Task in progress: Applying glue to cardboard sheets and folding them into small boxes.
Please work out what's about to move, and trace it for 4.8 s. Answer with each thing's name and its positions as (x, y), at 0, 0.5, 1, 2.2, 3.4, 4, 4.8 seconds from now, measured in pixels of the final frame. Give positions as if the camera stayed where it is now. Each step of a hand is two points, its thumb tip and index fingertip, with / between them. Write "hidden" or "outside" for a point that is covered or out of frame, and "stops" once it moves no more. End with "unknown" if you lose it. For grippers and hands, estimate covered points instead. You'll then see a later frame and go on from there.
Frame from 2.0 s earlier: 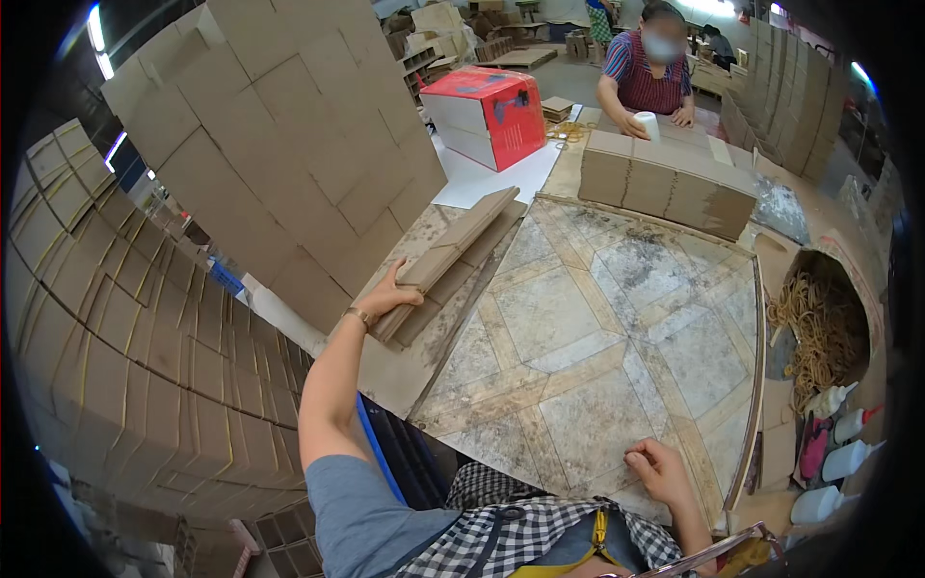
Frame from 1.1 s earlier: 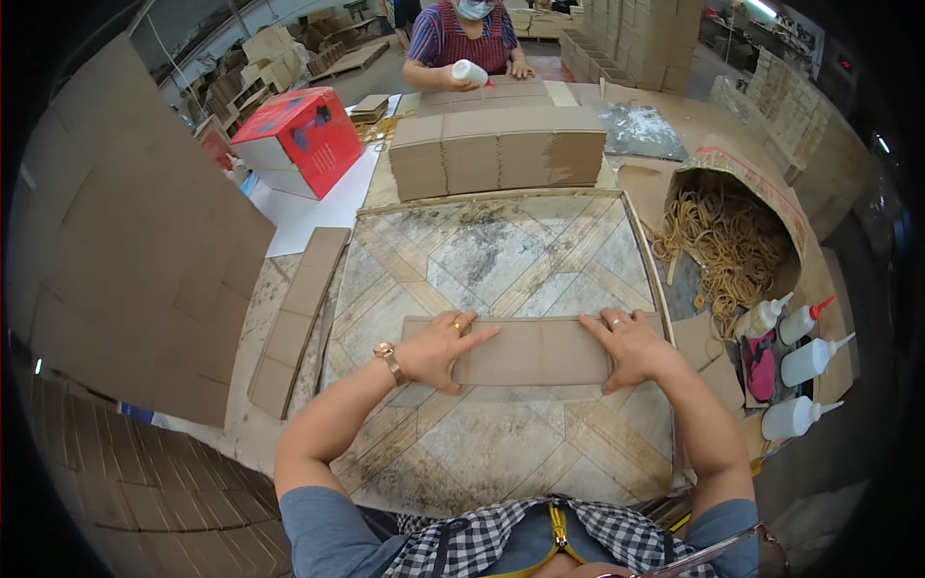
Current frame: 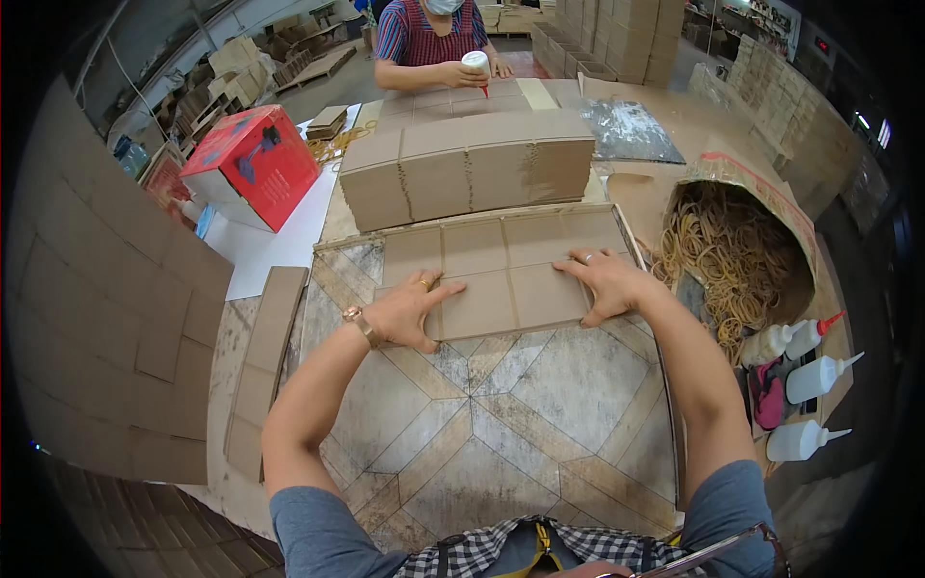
scored cardboard strip: (509, 301) (519, 360) (523, 444) (534, 500) (523, 502) stops
left hand: (430, 346)/(463, 285) (443, 414)/(473, 355) (448, 499)/(476, 449) (376, 390)/(391, 376) (355, 269)/(359, 261) (377, 245)/(384, 244) (371, 479)/(375, 463)
right hand: (591, 323)/(562, 264) (606, 387)/(580, 325) (608, 474)/(589, 421) (669, 517)/(667, 510) (785, 460)/(771, 430) (779, 456)/(781, 426) (788, 449)/(789, 418)

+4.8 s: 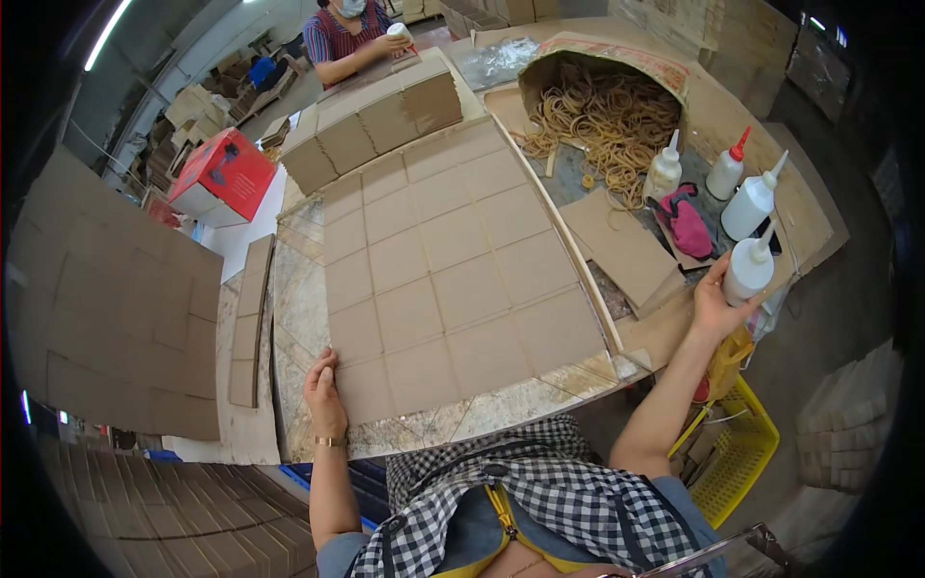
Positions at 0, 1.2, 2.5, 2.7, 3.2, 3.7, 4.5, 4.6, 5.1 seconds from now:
white glue squeeze bottle: (749, 270) (463, 162) (340, 138) (364, 123) (476, 80) (480, 70) (326, 176) (326, 174) (336, 169)
left hand: (327, 369)/(331, 357) (428, 416)/(412, 397) (428, 424)/(425, 403) (428, 425)/(426, 404) (437, 429)/(424, 412) (442, 423)/(421, 409) stops
right hand: (757, 292)/(746, 259) (493, 161)/(517, 139) (341, 143)/(356, 117) (367, 129)/(382, 105) (483, 80)/(500, 67) (480, 85)/(511, 59) (331, 182)/(349, 154) (331, 182)/(348, 152) (341, 176)/(358, 150)

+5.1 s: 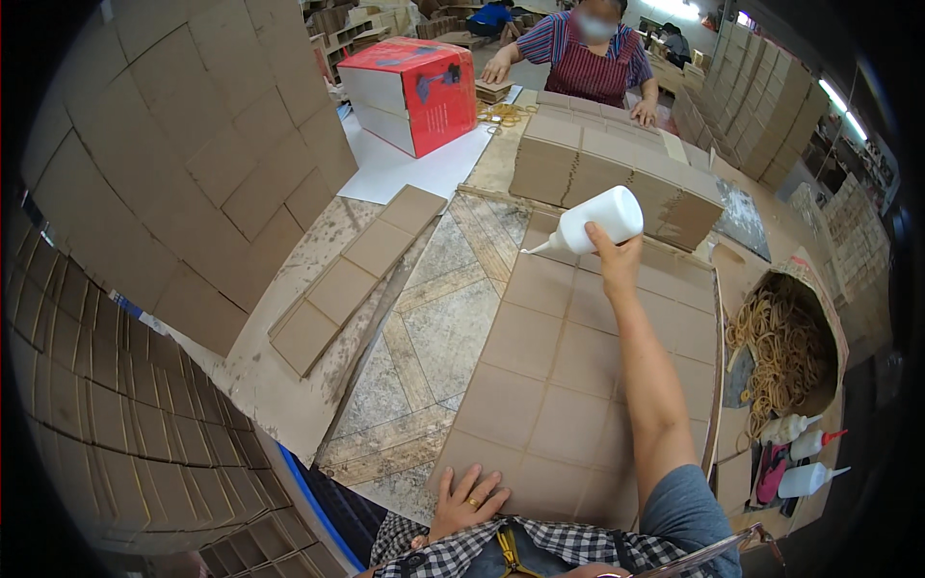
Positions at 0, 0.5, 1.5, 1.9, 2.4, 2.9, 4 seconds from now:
white glue squeeze bottle: (598, 221) (705, 264) (628, 288) (580, 275) (677, 301) (776, 352) (571, 340)
right hand: (589, 226)/(614, 210) (706, 264)/(716, 255) (622, 296)/(641, 277) (566, 285)/(598, 257) (674, 310)/(688, 290) (774, 358)/(786, 346) (559, 361)/(581, 328)

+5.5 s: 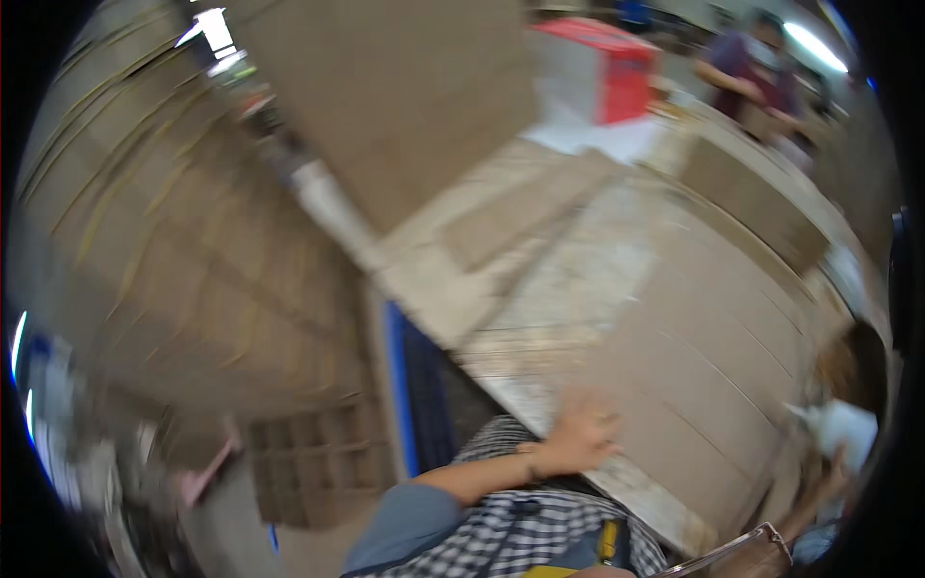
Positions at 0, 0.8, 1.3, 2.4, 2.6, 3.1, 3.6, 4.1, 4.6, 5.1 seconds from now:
white glue squeeze bottle: (843, 431) (750, 344) (739, 378) (735, 389) (730, 389) (726, 388) (709, 363) (583, 274) (609, 279) (609, 279)
left hand: (615, 451)/(616, 424) (635, 445)/(638, 412) (632, 448)/(631, 417) (632, 451)/(634, 415) (632, 451)/(633, 415) (634, 449)/(634, 414) (618, 452)/(623, 427) (511, 434)/(513, 425) (595, 429)/(606, 422) (664, 424)/(688, 417)
right hand: (831, 447)/(831, 434) (771, 356)/(756, 325) (763, 385)/(752, 359) (762, 396)/(751, 376) (758, 394)/(747, 375) (749, 395)/(736, 372) (731, 369)/(717, 341) (617, 286)/(584, 265) (761, 388)/(748, 374) (791, 517)/(802, 518)

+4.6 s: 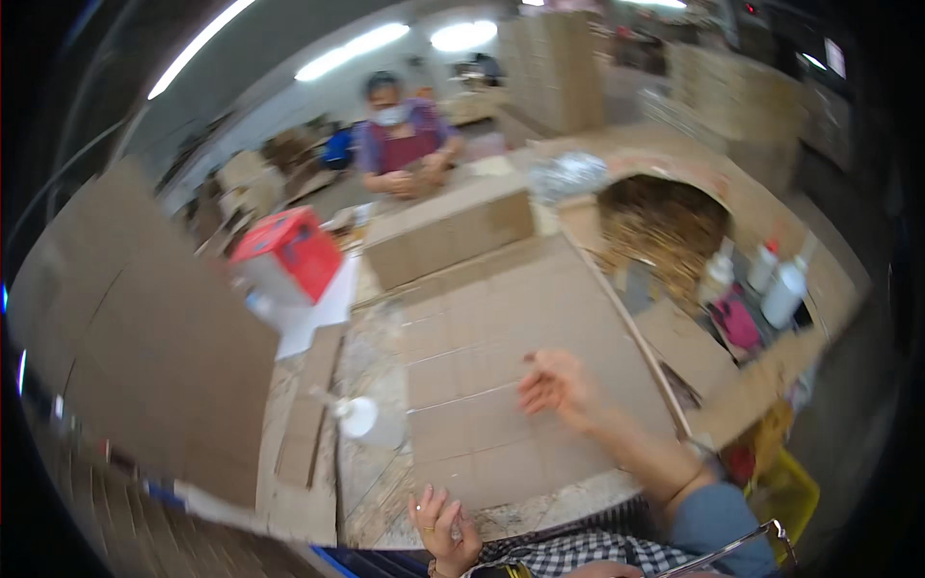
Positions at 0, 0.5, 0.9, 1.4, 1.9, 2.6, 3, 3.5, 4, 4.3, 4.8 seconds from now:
white glue squeeze bottle: (370, 422) (370, 422) (370, 422) (370, 422) (370, 422) (370, 422) (370, 422) (370, 422) (363, 424) (407, 413) (508, 302)
pink and grey cloth: (734, 318) (734, 322) (643, 351) (547, 430) (691, 352) (751, 332) stops
left hand: (460, 513)/(455, 505) (506, 459)/(512, 440) (538, 458)/(548, 444) (546, 468)/(561, 453) (497, 453)/(499, 431) (474, 530)/(466, 524) (469, 521)/(458, 512) (365, 450)/(314, 439) (385, 427)/(340, 409) (439, 431)/(366, 408) (485, 531)/(480, 519)
right hand: (541, 361)/(526, 363) (734, 324)/(745, 306) (652, 366)/(656, 346) (543, 446)/(537, 420) (729, 342)/(742, 325) (591, 303)/(589, 292) (536, 326)/(541, 322) (466, 386)/(469, 383) (438, 428)/(440, 439) (443, 398)/(410, 409) (518, 302)/(519, 289)

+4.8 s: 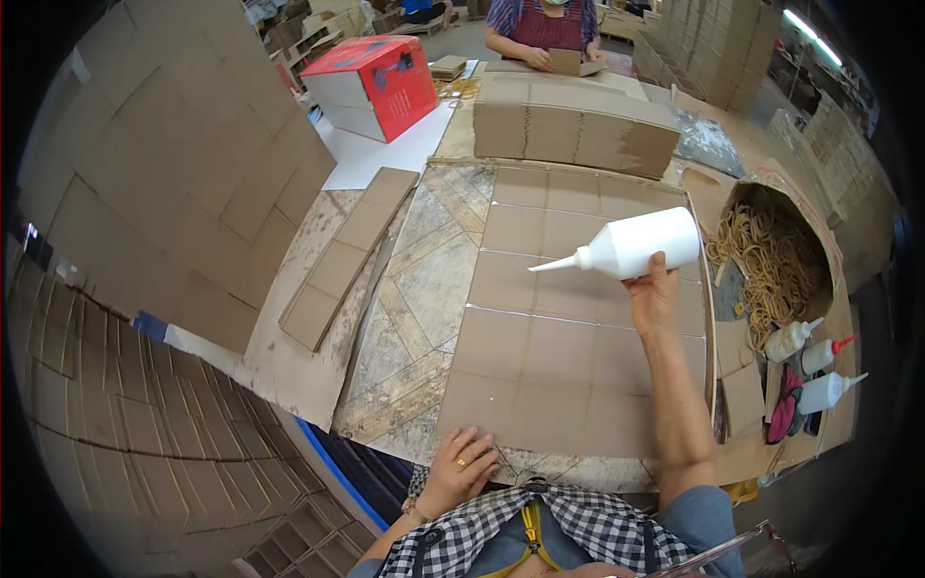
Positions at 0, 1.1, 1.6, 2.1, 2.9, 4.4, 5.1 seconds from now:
white glue squeeze bottle: (640, 244) (511, 334) (626, 345) (738, 374) (704, 356) (756, 310) (692, 181)
right hand: (655, 253)/(649, 234) (501, 373)/(512, 318) (615, 375)/(633, 334) (728, 396)/(749, 363) (704, 390)/(720, 342) (758, 326)/(771, 304) (680, 172)/(717, 183)

